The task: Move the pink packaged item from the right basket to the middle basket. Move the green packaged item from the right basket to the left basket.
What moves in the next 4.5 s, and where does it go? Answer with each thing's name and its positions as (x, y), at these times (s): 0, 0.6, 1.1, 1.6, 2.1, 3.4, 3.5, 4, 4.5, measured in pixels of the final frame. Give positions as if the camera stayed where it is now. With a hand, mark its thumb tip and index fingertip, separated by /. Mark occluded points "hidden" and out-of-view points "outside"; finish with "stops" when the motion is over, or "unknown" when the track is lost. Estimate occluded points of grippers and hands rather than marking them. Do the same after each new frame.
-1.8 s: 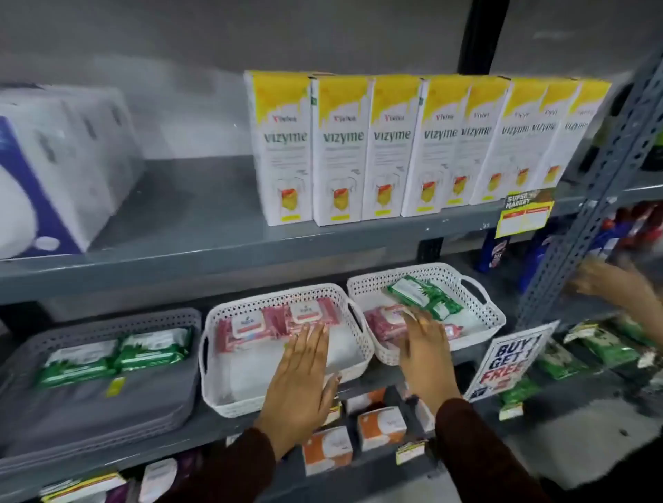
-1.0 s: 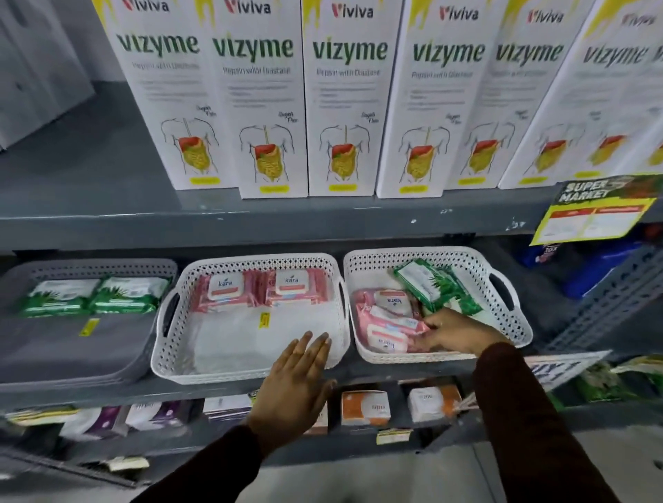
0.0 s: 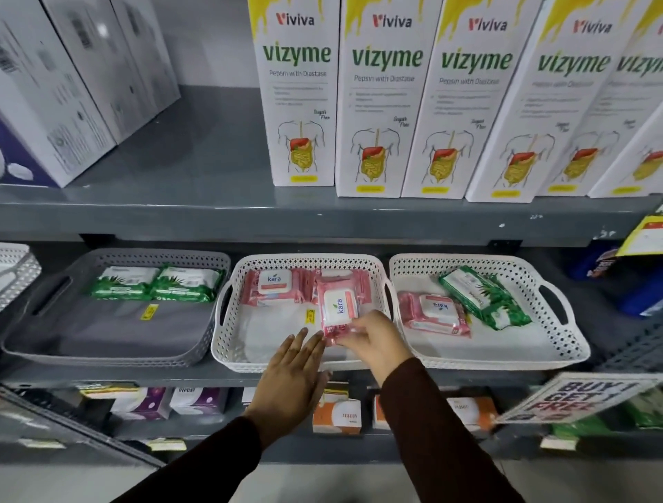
pink Kara wipes pack: (434, 312) (427, 318) (378, 287) (280, 308) (286, 307) stops
green wipes pack: (468, 289) (468, 289) (468, 289) (468, 289) (449, 303) (159, 298) (174, 300) stops
green wipes pack: (504, 308) (504, 308) (504, 308) (504, 308) (504, 308) (504, 308) (504, 308) (485, 293) (454, 306)
left hand: (324, 371)/(321, 341) (367, 372)/(361, 341) (291, 375)/(291, 341) (274, 373)/(271, 347) (364, 370)/(355, 340) (155, 361)/(160, 339) (190, 356)/(197, 332) (332, 368)/(330, 352) (311, 375)/(309, 353)
right hand: (339, 325)/(335, 316) (429, 327)/(429, 308) (365, 288)/(399, 269) (310, 297)/(305, 287) (442, 325)/(464, 298) (175, 293)/(183, 282) (233, 283)/(235, 273) (471, 314)/(496, 299) (450, 321)/(470, 310)

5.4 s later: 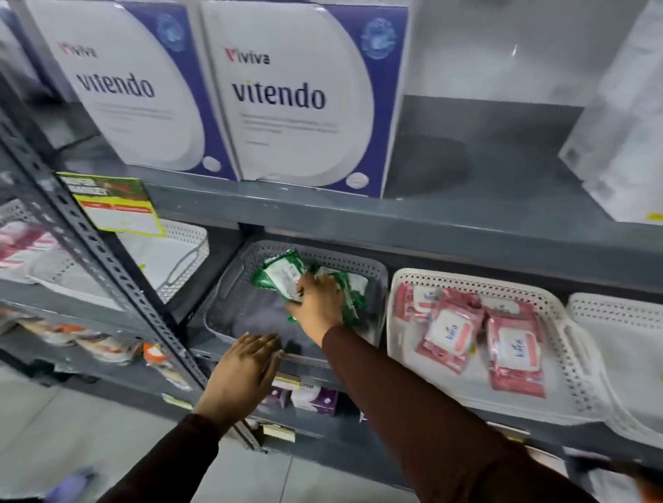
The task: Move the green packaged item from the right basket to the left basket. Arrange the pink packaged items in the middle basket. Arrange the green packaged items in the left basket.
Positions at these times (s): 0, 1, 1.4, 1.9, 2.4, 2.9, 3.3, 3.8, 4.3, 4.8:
pink Kara wipes pack: (515, 353) (506, 352) (510, 369) (501, 352) (505, 352) (501, 351) (501, 352) (508, 353) stops
pink Kara wipes pack: (451, 333) (459, 324) (443, 346) (442, 340) (440, 340) (438, 341) (442, 342) (434, 341) stops
green wipes pack: (344, 296) (344, 296) (344, 296) (344, 296) (344, 296) (344, 296) (344, 296) (344, 296) (330, 325) (324, 332)
green wipes pack: (286, 275) (287, 292) (287, 292) (287, 292) (287, 292) (287, 292) (287, 292) (284, 285) (275, 300) (272, 321)
left hand: (279, 352)/(277, 346) (469, 348)/(441, 310) (421, 349)/(452, 330) (419, 344)/(448, 318) (429, 346)/(446, 327) (423, 348)/(443, 322) (431, 353)/(451, 322) (289, 294)/(277, 294) (285, 315)/(262, 301) (246, 321)/(275, 294)
right hand: (287, 306)/(303, 294) (497, 350)/(525, 328) (522, 376)/(517, 348) (496, 358)/(509, 348) (513, 369)/(513, 342) (511, 363)/(508, 338) (509, 365)/(508, 339) (397, 321)/(390, 306) (314, 321)/(327, 303) (335, 352)/(313, 319)

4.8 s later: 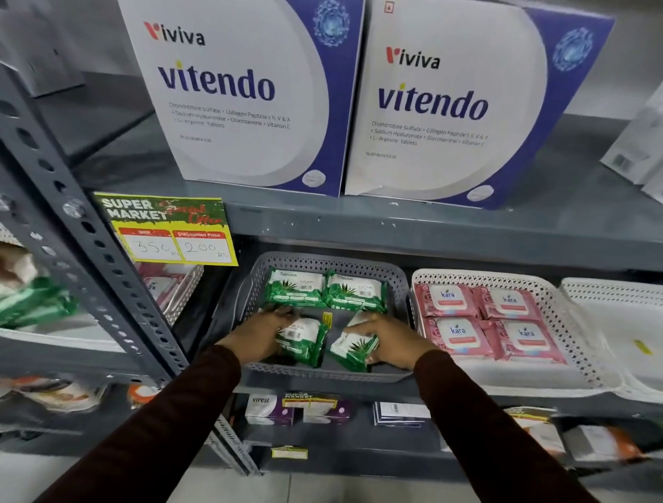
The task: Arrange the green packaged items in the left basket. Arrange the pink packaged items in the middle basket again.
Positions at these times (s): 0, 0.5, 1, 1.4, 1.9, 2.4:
green wipes pack: (357, 343) (349, 322) (343, 322) (337, 328) (346, 323) (346, 323)
green wipes pack: (299, 338) (302, 323) (307, 321) (309, 326) (287, 319) (287, 319)
left hand: (273, 342)/(300, 309) (278, 329)/(302, 299) (307, 300)/(303, 267) (309, 294)/(303, 272) (450, 294)/(437, 268) (483, 310)/(462, 283)
right hand: (376, 363)/(346, 331) (342, 332)/(351, 306) (338, 290)/(350, 271) (330, 297)/(337, 277) (476, 288)/(465, 270) (509, 311)/(507, 288)

